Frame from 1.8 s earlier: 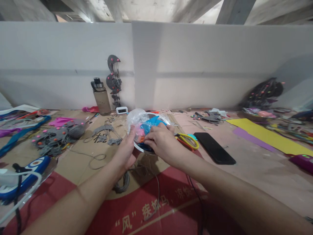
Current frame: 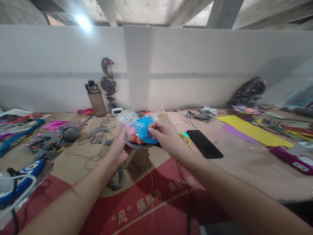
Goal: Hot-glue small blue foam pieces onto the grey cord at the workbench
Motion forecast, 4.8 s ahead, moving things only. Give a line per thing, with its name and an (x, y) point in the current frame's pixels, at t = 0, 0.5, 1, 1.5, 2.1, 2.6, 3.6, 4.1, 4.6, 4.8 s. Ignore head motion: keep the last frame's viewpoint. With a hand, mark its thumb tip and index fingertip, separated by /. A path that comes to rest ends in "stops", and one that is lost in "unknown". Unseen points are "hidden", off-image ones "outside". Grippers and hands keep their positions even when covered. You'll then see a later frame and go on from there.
metal bowl of foam scraps and plastic bags: (139, 131) (137, 130) (135, 127) (134, 127) (136, 127) (136, 128) (137, 127) (138, 127) (139, 127) (131, 126)
small blue foam heart: hidden hidden (161, 160) (161, 174) stops
small blue foam heart: hidden hidden hidden hidden hidden (134, 144) (149, 161) (158, 171) stops
left hand: (125, 125)/(136, 127) (125, 125)/(135, 126) (119, 123)/(129, 123) (119, 122)/(129, 122) (119, 126)/(129, 125) (121, 127)/(129, 127) (121, 129)/(128, 127) (123, 128)/(130, 130) (122, 127)/(131, 128) (115, 124)/(126, 124)
right hand: (148, 128)/(149, 132) (153, 127)/(154, 130) (164, 153)/(169, 161) (165, 152)/(163, 154) (139, 149)/(137, 147) (140, 147)/(139, 148) unknown

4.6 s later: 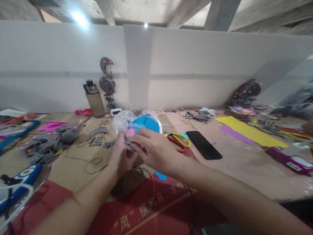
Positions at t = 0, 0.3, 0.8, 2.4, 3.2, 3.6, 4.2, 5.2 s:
metal bowl of foam scraps and plastic bags: (141, 129) (131, 129) (134, 130) (163, 114) (166, 116) stops
small blue foam heart: (159, 175) (159, 175) (159, 175) (159, 175) (159, 175) hidden hidden (149, 147)
left hand: (123, 130)/(133, 131) (116, 127)/(127, 126) (122, 127)/(131, 130) (134, 132)/(134, 131) (165, 165)/(164, 163) (163, 169)/(164, 168) (161, 169)/(165, 164) (150, 144)/(146, 142)
right hand: (133, 146)/(130, 146) (158, 128)/(160, 116) (152, 134)/(153, 139) (169, 114)/(165, 114) (162, 130)/(159, 135) (158, 134)/(155, 138) (152, 140)/(151, 143) (150, 142)/(149, 142)

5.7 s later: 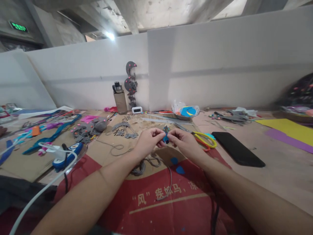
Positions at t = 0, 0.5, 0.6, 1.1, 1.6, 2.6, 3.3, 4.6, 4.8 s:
small blue foam heart: (166, 138) (167, 138) (167, 139) (167, 139) (165, 138) (148, 120) (160, 130) hidden hidden
coiled grey cord: (138, 168) (138, 168) (138, 168) (138, 168) (138, 168) (138, 168) (143, 163) stops
left hand: (167, 134)/(166, 137) (169, 135)/(165, 137) (169, 135)/(165, 136) (169, 134)/(168, 137) (166, 131)/(166, 139) (148, 118)/(147, 116) (162, 128)/(161, 126) (152, 120)/(150, 125) (157, 124)/(155, 130)
right hand: (167, 135)/(169, 139) (169, 134)/(169, 139) (168, 135)/(169, 140) (168, 135)/(170, 141) (168, 135)/(169, 142) (171, 185)/(166, 182) (165, 142)/(167, 142) (167, 139)/(163, 140) (167, 135)/(164, 137)

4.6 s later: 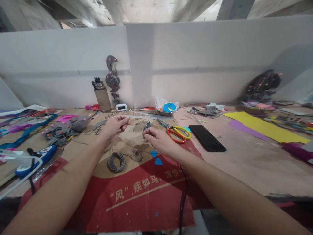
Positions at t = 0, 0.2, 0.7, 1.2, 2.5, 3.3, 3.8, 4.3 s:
left hand: (131, 118)/(130, 123) (136, 122)/(135, 127) (141, 127)/(140, 129) (142, 128)/(142, 129) (123, 115)/(122, 114) (146, 130)/(144, 133) (143, 129)/(142, 124) (144, 129)/(141, 130)
right hand: (146, 136)/(143, 137) (145, 132)/(144, 134) (143, 134)/(142, 134) (142, 133)/(145, 135) (158, 115)/(156, 120) (147, 126)/(144, 123) (153, 121)/(151, 123) (150, 128)/(147, 130)

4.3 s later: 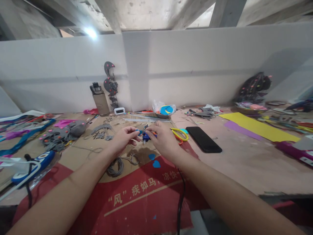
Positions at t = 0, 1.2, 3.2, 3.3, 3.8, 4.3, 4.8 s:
small blue foam heart: (141, 133) (143, 134) (131, 125) (130, 125) (102, 109) (120, 119) (127, 123)
blue hot glue gun: (147, 137) (147, 137) (155, 123) (158, 118) (149, 126) (158, 119) (148, 120)
left hand: (141, 132)/(139, 133) (142, 130)/(142, 136) (133, 126)/(132, 131) (134, 126)/(132, 131) (105, 110)/(104, 111) (123, 121)/(120, 126) (131, 124)/(130, 128)
right hand: (147, 131)/(145, 133) (147, 133)/(147, 135) (154, 130)/(154, 126) (155, 125)/(155, 124) (160, 128)/(152, 122) (158, 123)/(158, 120) (150, 126)/(149, 126)

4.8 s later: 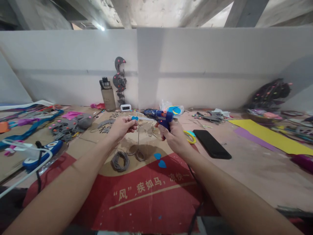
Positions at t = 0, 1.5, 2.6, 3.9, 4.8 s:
blue hot glue gun: (160, 117) (156, 122) (156, 122) (159, 124) (149, 132)
right hand: (159, 124)/(157, 124) (155, 129)/(154, 123) (155, 129)/(154, 123) (158, 129)/(158, 128) (144, 123)/(146, 124)

